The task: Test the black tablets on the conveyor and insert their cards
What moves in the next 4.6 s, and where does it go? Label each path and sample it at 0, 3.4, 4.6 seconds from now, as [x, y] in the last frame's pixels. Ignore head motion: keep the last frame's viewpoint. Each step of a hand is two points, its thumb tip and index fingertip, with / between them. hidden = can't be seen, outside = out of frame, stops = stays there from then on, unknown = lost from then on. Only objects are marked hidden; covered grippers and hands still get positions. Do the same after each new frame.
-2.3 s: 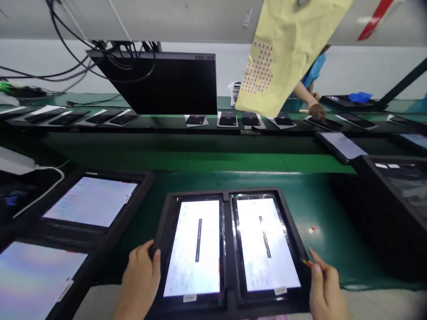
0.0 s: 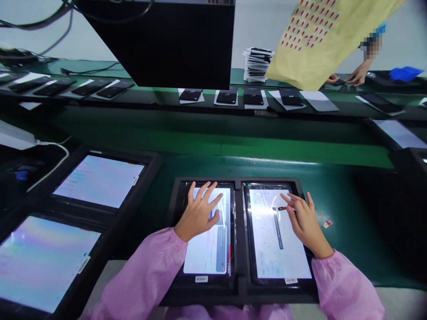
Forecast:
black tablet: [207, 231] [190, 258] [169, 260]
small orange card with tab: [282, 209] [330, 260] [211, 212]
left hand: [217, 208]/[223, 197] [182, 215]/[202, 219] [174, 220]/[194, 223]
right hand: [287, 209]/[284, 210] [349, 275]/[331, 275] [220, 207]/[220, 210]

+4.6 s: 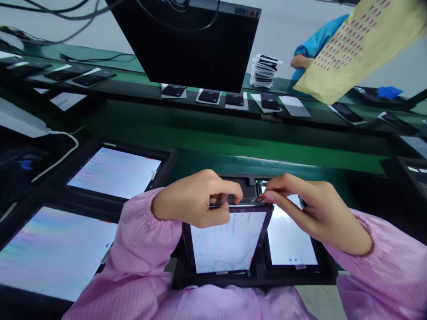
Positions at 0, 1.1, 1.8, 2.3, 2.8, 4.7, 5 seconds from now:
black tablet: [225, 238] [254, 233] [254, 230] [253, 236] [261, 252] [235, 189] [247, 177]
small orange card with tab: [259, 199] [295, 198] hidden hidden [339, 254] [220, 153] [220, 153]
left hand: [220, 207]/[236, 210] [229, 203]/[235, 204] [225, 190]/[219, 190] [219, 184]/[211, 188] [216, 196]/[212, 205] [216, 141]/[215, 152] [278, 189]/[270, 186]
right hand: [268, 195]/[267, 197] [304, 196]/[300, 198] [329, 283]/[322, 277] [325, 281]/[318, 276] [356, 262]/[353, 259] [330, 216]/[335, 218] [332, 215]/[328, 223]

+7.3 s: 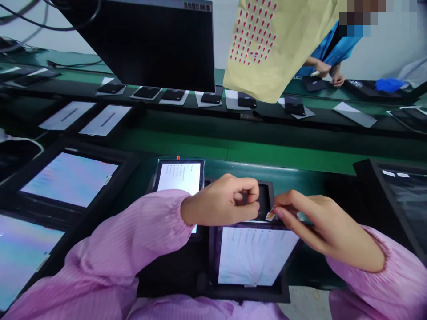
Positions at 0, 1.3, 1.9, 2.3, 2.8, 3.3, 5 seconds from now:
black tablet: [179, 185] [179, 185] [179, 185] [178, 201] [174, 201] [171, 200] [210, 125]
black tablet: [254, 254] [253, 254] [247, 204] [239, 211] [239, 211] [239, 211] [242, 201]
small orange card with tab: [178, 158] [178, 158] [178, 158] [179, 158] [179, 154] [188, 152] hidden
small red and white card: [270, 215] [251, 216] [239, 160] hidden hidden hidden [237, 156]
left hand: [255, 210]/[247, 207] [243, 205]/[235, 208] [227, 142]/[234, 150] [165, 242]/[149, 201] [157, 239]/[144, 205] [158, 236]/[140, 205] [225, 241]/[213, 205]
right hand: [278, 214]/[276, 216] [256, 217]/[264, 228] [263, 144]/[260, 156] [179, 158]/[185, 161] [169, 159]/[183, 161] [183, 146]/[186, 147] [235, 161]/[240, 162]

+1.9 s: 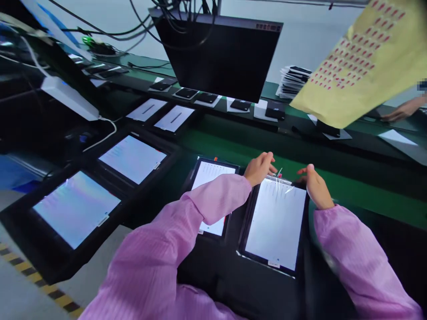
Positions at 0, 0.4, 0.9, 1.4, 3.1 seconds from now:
black tablet: [211, 191] [208, 199] [205, 198] [205, 197] [260, 137]
black tablet: [275, 222] [267, 228] [267, 228] [267, 228] [274, 219]
small orange card with tab: [216, 159] [216, 159] [217, 156] [225, 155] hidden
left hand: [271, 155]/[275, 164] [191, 234]/[185, 192] [184, 229]/[180, 195] [185, 226]/[179, 194] [245, 254]/[241, 214]
right hand: [310, 166]/[301, 176] [218, 160]/[222, 163] [210, 159]/[220, 163] [223, 149]/[224, 150] [270, 174]/[274, 177]

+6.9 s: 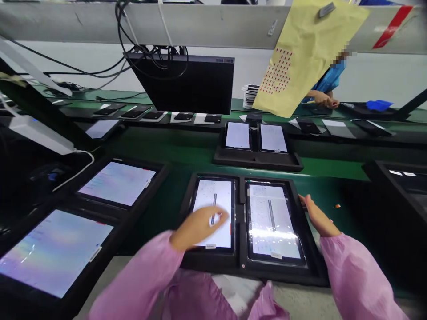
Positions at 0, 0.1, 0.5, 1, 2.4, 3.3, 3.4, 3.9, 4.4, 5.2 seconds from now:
black tablet: [213, 213] [212, 212] [214, 225] hidden [198, 222] [189, 224] [188, 224] [171, 217] [163, 215] [203, 210]
small red and white card: hidden hidden [328, 221] [330, 218] [229, 192] [227, 193] [226, 194] [197, 195] [196, 198] [203, 178]
left hand: [226, 221]/[226, 225] [218, 187]/[220, 190] [215, 183]/[214, 188] unknown

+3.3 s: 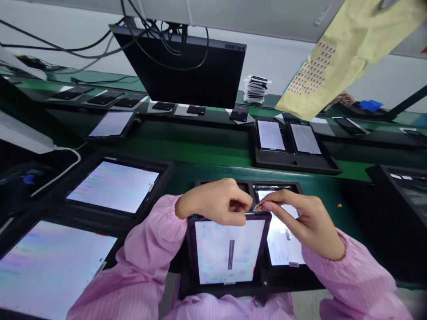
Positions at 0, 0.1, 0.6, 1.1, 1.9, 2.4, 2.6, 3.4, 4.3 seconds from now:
black tablet: [228, 251] [228, 252] [211, 248] [205, 247] [227, 223] [249, 187] stops
black tablet: [286, 231] [286, 231] [286, 231] [286, 231] [286, 231] [286, 231] [288, 225] [322, 227] [326, 231]
small orange card with tab: [339, 205] [339, 205] [339, 205] hidden hidden [341, 204] [335, 204] [357, 186] [360, 190]
small red and white card: [258, 207] [256, 208] [222, 208] [220, 211] [214, 181] [225, 165] stops
left hand: [238, 215]/[235, 217] [240, 217]/[235, 214] [213, 202]/[206, 201] [210, 203]/[202, 202] [202, 167]/[203, 174] [261, 183]/[258, 183] [272, 192]/[268, 192] [306, 195]/[321, 202] [320, 203]/[328, 207]
right hand: [266, 206]/[262, 209] [265, 206]/[261, 209] [223, 203]/[223, 208] [221, 208]/[227, 219] [315, 170]/[307, 173] [333, 204]/[339, 204] [332, 204]/[335, 205] [363, 190]/[349, 191] [358, 196]/[352, 196]

